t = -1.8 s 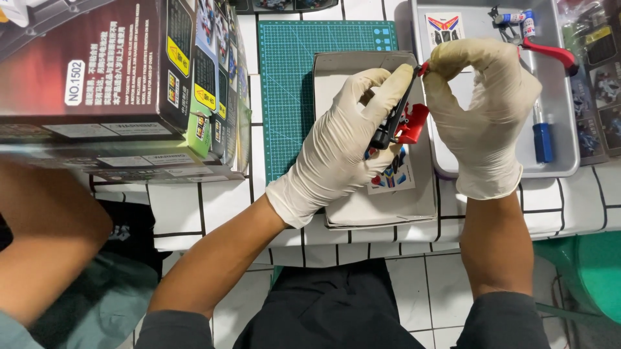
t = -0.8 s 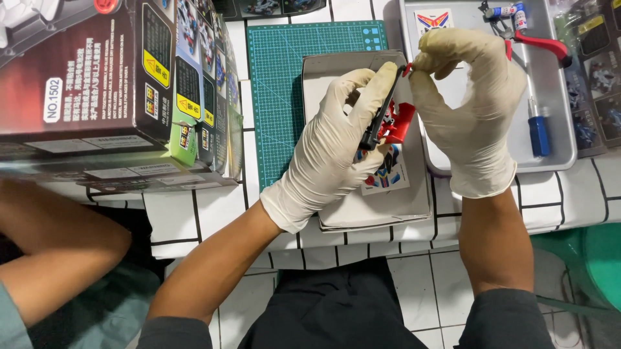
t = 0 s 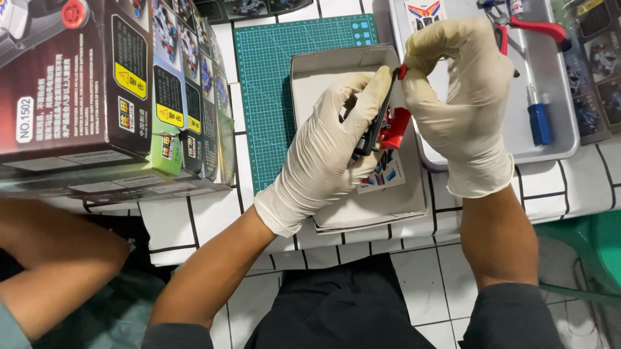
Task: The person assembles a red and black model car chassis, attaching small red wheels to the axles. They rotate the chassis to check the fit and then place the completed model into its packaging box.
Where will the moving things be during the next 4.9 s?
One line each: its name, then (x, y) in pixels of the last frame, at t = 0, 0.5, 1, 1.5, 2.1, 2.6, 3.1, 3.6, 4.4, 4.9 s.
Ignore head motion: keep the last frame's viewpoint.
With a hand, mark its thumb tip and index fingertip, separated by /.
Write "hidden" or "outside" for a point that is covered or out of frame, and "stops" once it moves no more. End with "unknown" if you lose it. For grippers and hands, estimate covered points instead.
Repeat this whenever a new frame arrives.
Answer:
red and black model car: (381, 126) (377, 119) (383, 126) (358, 113) (366, 117) (361, 108) (354, 96) (367, 108) (342, 89) (328, 87)
small red roller wheel: (402, 72) (395, 67) (404, 73) (376, 55) (381, 56) (385, 56) (375, 45) (392, 55) (365, 34) (348, 23)
left hand: (367, 141)/(383, 76) (375, 133)/(371, 71) (371, 148)/(384, 77) (367, 131)/(353, 86) (369, 139)/(368, 93) (370, 124)/(357, 83) (365, 118)/(340, 66) (368, 123)/(362, 69) (359, 111)/(332, 59) (338, 94)/(297, 23)
right hand: (420, 75)/(423, 49) (416, 65)/(414, 45) (420, 75)/(420, 51) (384, 88)/(382, 74) (374, 103)/(387, 79) (388, 84)/(389, 80) (404, 49)/(403, 46) (405, 46)/(410, 40) (416, 55)/(424, 14) (359, 183)/(351, 180)

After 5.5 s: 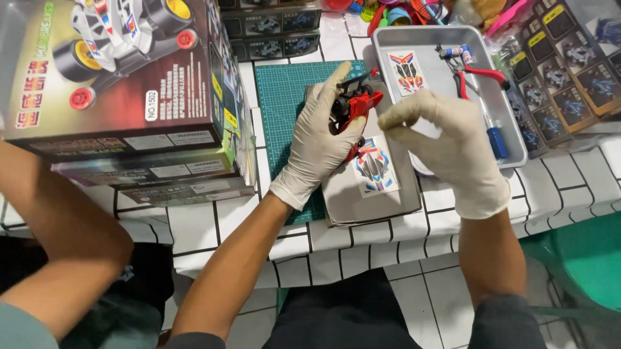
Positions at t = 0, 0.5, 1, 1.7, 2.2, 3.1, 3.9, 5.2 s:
small red roller wheel: (375, 73) hidden hidden (389, 99) (369, 67) (369, 67) hidden hidden
small red roller wheel: hidden hidden (361, 90) (358, 84) (332, 79) (335, 80) (342, 81) (341, 83)
left hand: (362, 116)/(347, 65) (366, 114)/(348, 58) (374, 122)/(366, 68) (369, 127)/(352, 66) (358, 115)/(329, 65) (360, 116)/(334, 62) (365, 117)/(340, 65) (366, 120)/(341, 68)
right hand: (386, 129)/(386, 122) (346, 89)/(344, 80) (354, 87)/(356, 80) (359, 85)/(359, 71) (384, 194)/(392, 187) (396, 148)/(387, 140) (352, 85)/(363, 75) (352, 81)/(359, 82)

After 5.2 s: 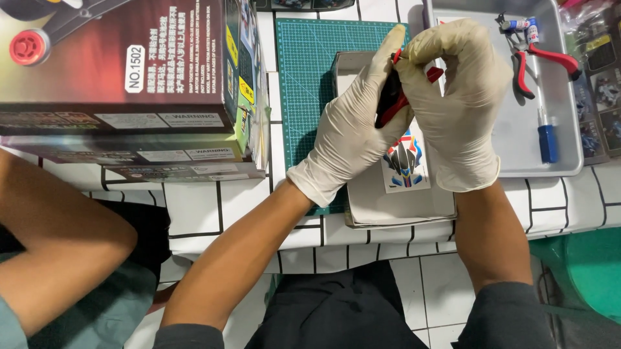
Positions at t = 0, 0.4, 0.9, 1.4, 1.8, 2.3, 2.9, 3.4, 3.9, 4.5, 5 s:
red and black model car: (393, 99) (392, 101) (393, 103) (392, 103) (393, 104) (393, 103) (394, 104) (397, 107) (395, 103) (403, 112) (399, 105)
small red roller wheel: (397, 56) (397, 57) (398, 58) (398, 58) (399, 61) (398, 60) (401, 63) (406, 67) (400, 64) (416, 70) (407, 70)
left hand: (412, 106)/(396, 34) (413, 107)/(395, 35) (413, 108)/(395, 36) (409, 108)/(394, 37) (412, 107)/(398, 39) (411, 107)/(394, 39) (409, 109)/(400, 41) (410, 120)/(402, 43) (412, 110)/(395, 39) (418, 113)/(418, 56) (413, 113)/(408, 43)
right hand: (407, 53)/(421, 57) (406, 49)/(419, 56) (407, 52)/(421, 59) (416, 52)/(417, 59) (417, 54)/(413, 63) (409, 50)/(415, 57) (419, 49)/(415, 52) (432, 52)/(419, 57) (425, 48)/(419, 49) (441, 62)/(431, 42) (428, 61)/(437, 36)

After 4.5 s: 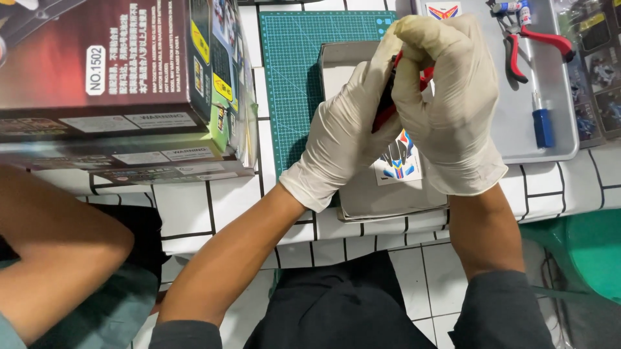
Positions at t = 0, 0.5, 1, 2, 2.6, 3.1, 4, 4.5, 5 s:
red and black model car: (388, 102) (386, 94) (384, 98) (385, 95) (399, 83) (407, 72) (411, 80) (420, 69) (424, 92)
small red roller wheel: hidden hidden hidden hidden (435, 19) (451, 13) (464, 18) (471, 20) (483, 6)
small red roller wheel: (398, 58) (406, 56) (404, 57) (412, 52) (393, 33) (393, 28) (412, 34) (424, 38) (405, 15)
left hand: (404, 103)/(400, 43) (400, 102)/(389, 30) (399, 95)/(385, 36) (397, 96)/(389, 33) (409, 95)/(369, 13) (409, 91)/(366, 8) (403, 97)/(409, 44) (411, 92)/(399, 35) (371, 56)/(358, 14)
right hand: (422, 48)/(410, 27) (410, 48)/(415, 21) (410, 44)/(403, 36) (412, 43)/(408, 35) (443, 30)/outside (404, 77)/outside (442, 68)/(435, 6) (462, 58)/outside (442, 71)/outside

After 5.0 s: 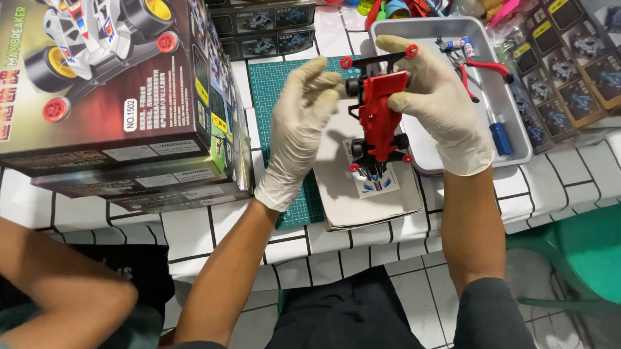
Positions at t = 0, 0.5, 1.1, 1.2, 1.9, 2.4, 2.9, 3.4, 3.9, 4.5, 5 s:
red and black model car: (379, 114) (352, 169) (360, 163) (360, 163) (360, 163) (360, 163) (360, 163) (360, 163) (360, 163) (383, 188) (398, 195)
white cardboard box tray: (364, 155) (364, 155) (365, 154) (364, 156) (364, 158) (370, 151) (363, 146) (375, 133) (395, 117) (393, 163) (345, 148)
printed model kit box lid: hidden hidden hidden hidden hidden hidden hidden (319, 94) hidden hidden (416, 155)
small red roller wheel: (412, 50) (355, 122) (363, 117) stops
small red roller wheel: (346, 63) (311, 142) hidden hidden hidden hidden hidden hidden (334, 89) (340, 139) (376, 132)
left hand: (334, 91)/(325, 62) (301, 96)/(311, 82) (314, 104)/(309, 85) (315, 101)/(311, 84) (327, 100)/(313, 66) (328, 89)/(303, 60) (315, 83)/(295, 56) (298, 74)/(298, 57) (341, 112)/(345, 78) (340, 147)/(346, 119) (282, 160)/(321, 138)
right hand: (391, 98)/(383, 43) (350, 156)/(354, 96) (354, 99)/(344, 75) (356, 103)/(346, 80) (348, 88)/(347, 80) (353, 78)/(346, 69) (353, 70)/(345, 65) (371, 34)/(360, 39) outside (369, 152)/(375, 127) (443, 64)/(444, 43)

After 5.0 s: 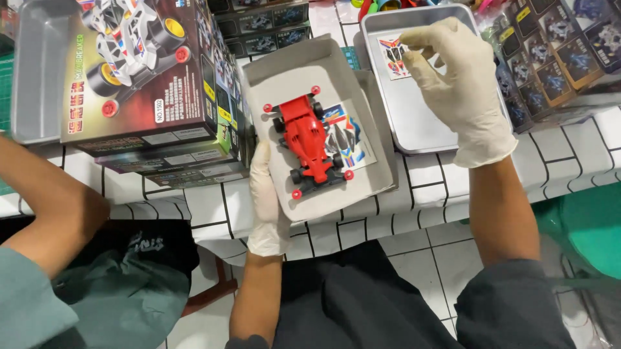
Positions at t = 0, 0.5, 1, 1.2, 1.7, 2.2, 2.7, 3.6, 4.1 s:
white cardboard box tray: (318, 131) (324, 193) (337, 171) (336, 182) (303, 184) hidden hidden (358, 199) hidden
printed model kit box lid: (380, 136) (333, 93) (334, 107) (334, 116) (336, 128) (335, 133) (336, 133) (342, 132) (338, 129)
left hand: (268, 141)/(301, 123) (268, 195)/(305, 178) (297, 161)/(307, 142) (295, 150)/(302, 134) (273, 134)/(281, 114) (308, 208)/(300, 161) (306, 199)/(302, 173) (339, 207)/(346, 170) (349, 203)/(383, 164)
right hand: (400, 58)/(396, 42) (344, 61)/(346, 61) unknown

